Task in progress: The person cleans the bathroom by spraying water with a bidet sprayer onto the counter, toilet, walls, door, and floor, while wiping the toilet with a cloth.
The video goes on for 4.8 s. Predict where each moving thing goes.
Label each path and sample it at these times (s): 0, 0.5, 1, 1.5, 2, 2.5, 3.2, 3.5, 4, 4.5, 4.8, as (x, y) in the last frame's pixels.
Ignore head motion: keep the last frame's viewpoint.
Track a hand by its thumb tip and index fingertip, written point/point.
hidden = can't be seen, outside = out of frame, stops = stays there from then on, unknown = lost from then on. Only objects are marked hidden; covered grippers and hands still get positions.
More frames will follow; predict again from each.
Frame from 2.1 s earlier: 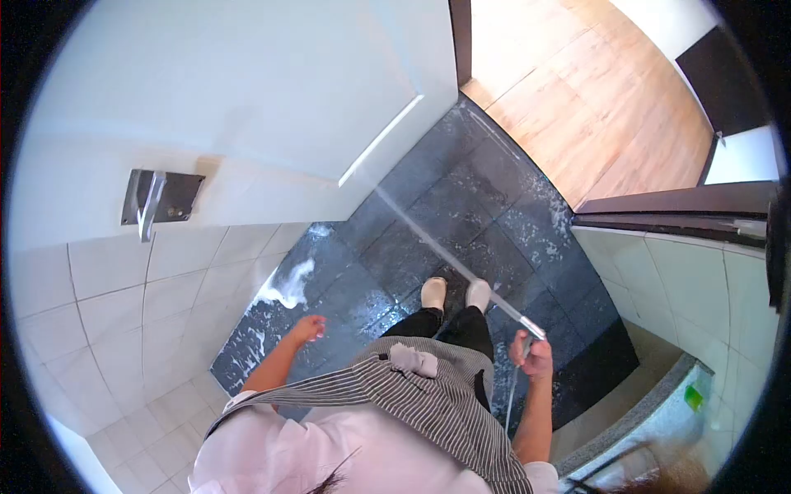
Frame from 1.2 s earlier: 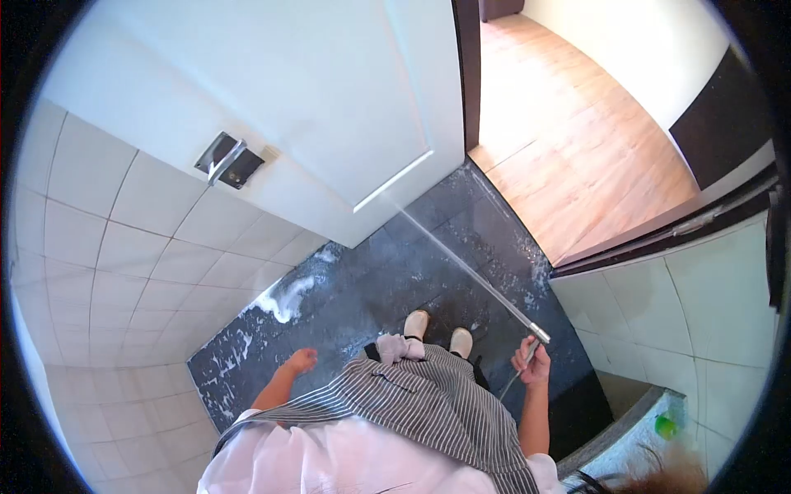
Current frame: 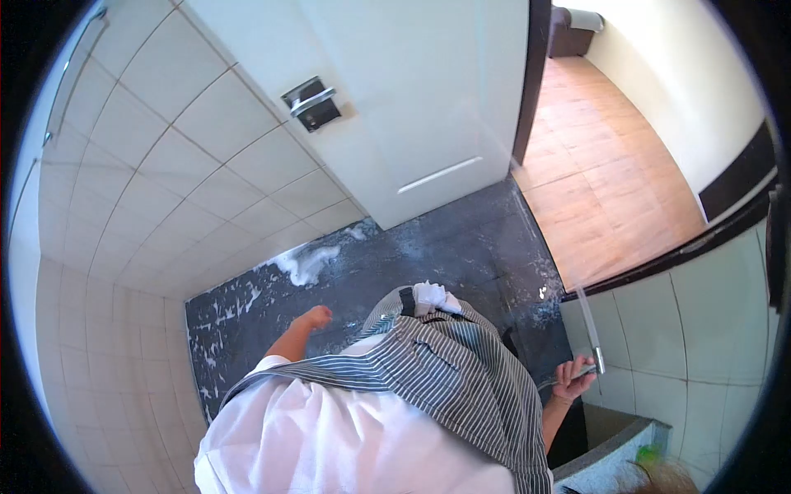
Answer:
chrome bidet sprayer: (592, 366) (575, 353) (572, 346) (573, 347) (570, 341) (562, 339) (559, 339) (560, 339) (560, 342) (550, 332) (526, 312)
white door with metal handle: (402, 74) (402, 74) (402, 74) (402, 74) (402, 74) (402, 74) (402, 74) (402, 74) (402, 74) (415, 95) (427, 99)
left hand: (332, 318)/(331, 313) (328, 334)/(328, 329) (325, 332)/(325, 327) (326, 320)/(325, 315) (312, 201)/(303, 191) (263, 118)/(257, 117) (246, 49)/(247, 50) (251, 52)/(250, 50) (260, 62)/(258, 53) (253, 65)/(254, 66) (267, 79)/(262, 82)
right hand: (594, 374)/(588, 357) (577, 360)/(564, 347) (579, 356)/(563, 345) (580, 356)/(566, 344) (576, 350)/(561, 339) (569, 347)/(553, 336) (566, 349)/(552, 336) (567, 351)/(552, 337) (567, 357)/(552, 342) (556, 338)/(540, 328) (536, 314)/(522, 308)

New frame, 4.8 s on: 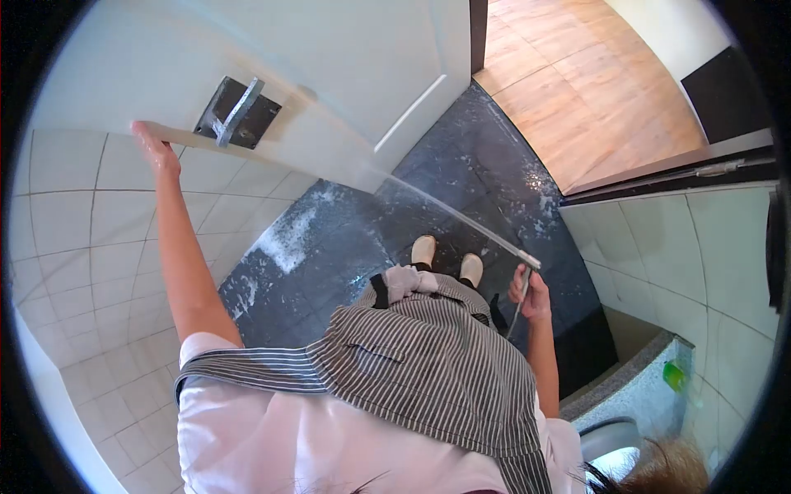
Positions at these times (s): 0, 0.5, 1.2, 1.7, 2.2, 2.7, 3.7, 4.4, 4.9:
chrome bidet sprayer: (528, 269) (540, 253) (553, 310) (572, 325) (611, 344) (603, 466) outside outside outside
white door with metal handle: (328, 49) (356, 37) (435, 34) (557, 30) (613, 29) outside stops
left hand: (136, 122)/(140, 121) (185, 126)/(189, 125) (395, 162)/(407, 132) (580, 176)/(579, 134) (651, 149)/(659, 121) (571, 134)/(597, 79) (296, 217)/(295, 216) (302, 205)/(304, 199) (301, 207)/(300, 200)
right hand: (539, 271)/(522, 264) (549, 250)/(536, 244) (551, 301)/(549, 303) (570, 319)/(568, 323) (606, 347)/(602, 338) (582, 488)/(599, 448) outside outside outside

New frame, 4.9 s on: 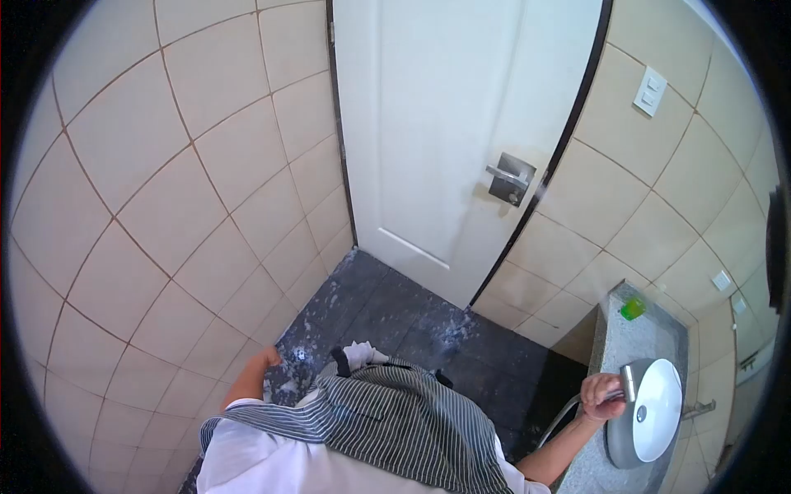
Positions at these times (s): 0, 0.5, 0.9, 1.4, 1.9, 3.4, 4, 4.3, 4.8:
chrome bidet sprayer: (623, 388) (602, 364) (577, 349) (561, 335) (551, 329) (544, 317) (579, 333) (552, 333) (503, 312)
left hand: (281, 360)/(277, 356) (278, 362)/(276, 358) (277, 365)/(272, 356) (277, 365)/(273, 358) (300, 359)/(298, 352) (293, 365)/(291, 356) (297, 365)/(296, 355) (296, 370)/(292, 361) (291, 381)/(288, 372)
right hand: (621, 406)/(607, 386) (609, 386)/(591, 365) (583, 364)/(562, 348) (563, 344)/(547, 335) (557, 334)/(544, 328) (546, 325)/(533, 317) (579, 340)/(567, 330) (554, 333)/(544, 331) (504, 312)/(495, 314)

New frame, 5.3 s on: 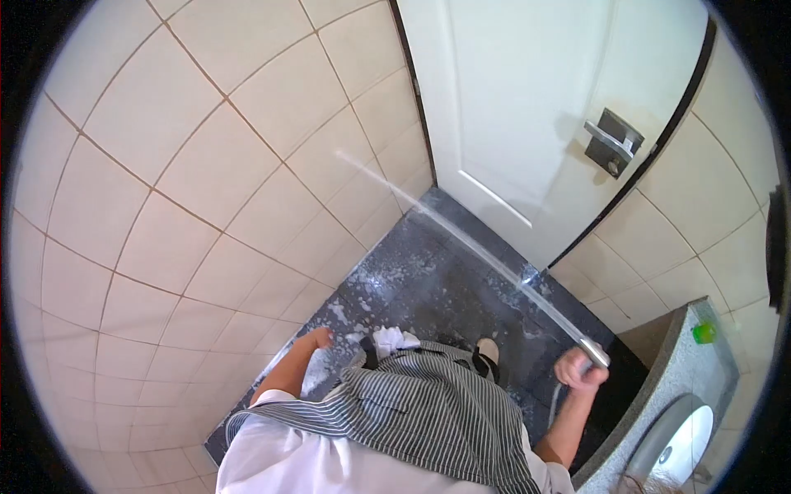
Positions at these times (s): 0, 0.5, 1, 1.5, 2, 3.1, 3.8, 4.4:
chrome bidet sprayer: (592, 357) (675, 413) (725, 396) (708, 386) (726, 388) (656, 365) (633, 315) (602, 318)
left hand: (331, 340)/(333, 331) (355, 328)/(353, 323) (391, 337)/(397, 328) (385, 352)/(382, 344) (365, 370)/(363, 369) (384, 371)/(383, 360) (372, 372)/(371, 362) (373, 381)/(369, 374)
right hand: (599, 372)/(578, 361) (666, 418)/(653, 419) (705, 412)/(697, 418) (708, 396)/(701, 402) (696, 410)/(687, 418) (672, 373)/(647, 377) (642, 317)/(621, 315) (616, 312)/(598, 315)

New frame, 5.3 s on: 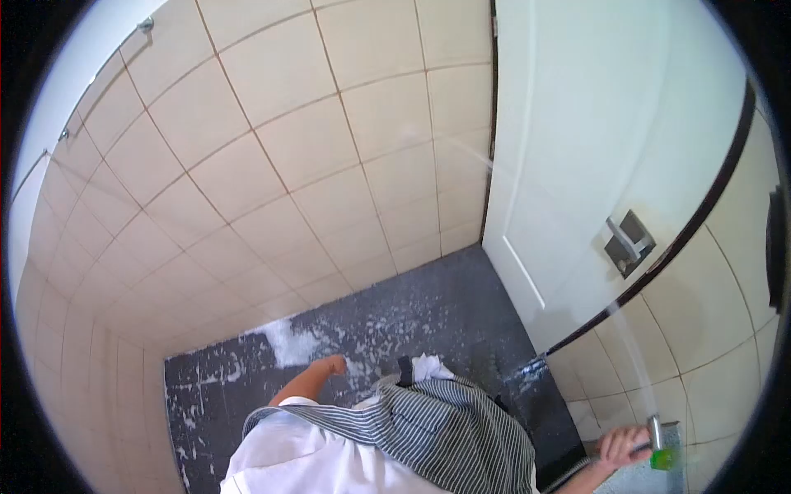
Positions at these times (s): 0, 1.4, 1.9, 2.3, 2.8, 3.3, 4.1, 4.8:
chrome bidet sprayer: (650, 440) (655, 423) (645, 439) (634, 448) (621, 452) (600, 461) (575, 443) (599, 438)
left hand: (341, 370)/(341, 365) (332, 382)/(332, 381) (333, 378)/(334, 378) (328, 382)/(330, 380) (324, 387)/(324, 386) (318, 397)/(318, 392) (320, 400)/(318, 398) (324, 394)/(325, 390)
right hand: (645, 449)/(634, 439) (444, 368)/(435, 370) (463, 392)/(451, 395) (566, 441)/(548, 444) (502, 435)/(486, 437) (507, 447)/(490, 449) (573, 454)/(554, 455) (605, 444)/(583, 445)

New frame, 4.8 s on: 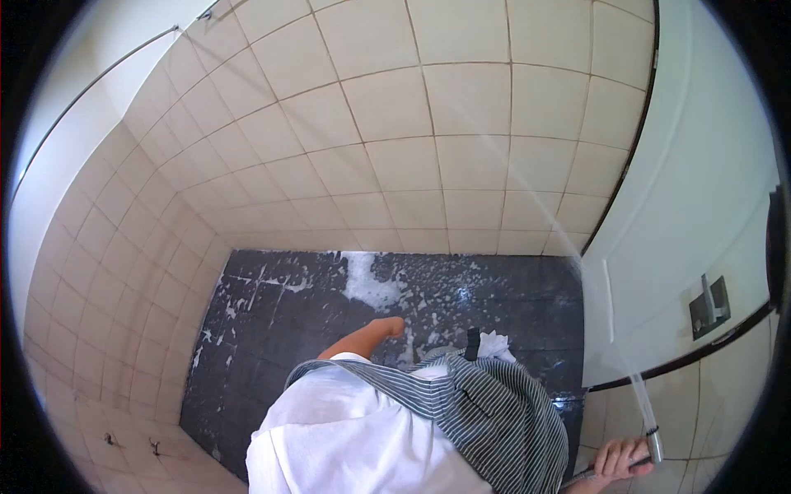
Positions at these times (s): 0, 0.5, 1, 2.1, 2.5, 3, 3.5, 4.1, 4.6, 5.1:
chrome bidet sprayer: (649, 452) (617, 411) (620, 409) (592, 371) (591, 372) (630, 383) (647, 391) (648, 427) (626, 402) (587, 363)
left hand: (395, 332)/(397, 329) (378, 342)/(376, 340) (393, 337)/(395, 333) (404, 341)/(402, 334) (386, 343)/(384, 341) (390, 339)/(389, 335) (402, 324)/(404, 318) (397, 348)/(399, 342) (391, 363)/(390, 355) (407, 357)/(406, 350)
right hand: (650, 461)/(635, 454) (628, 424)/(599, 421) (630, 420)/(606, 412) (607, 381)/(583, 378) (607, 377)/(585, 373) (638, 380)/(626, 372) (656, 389)/(645, 385) (658, 421)/(648, 417) (636, 397)/(625, 392) (599, 354)/(587, 356)

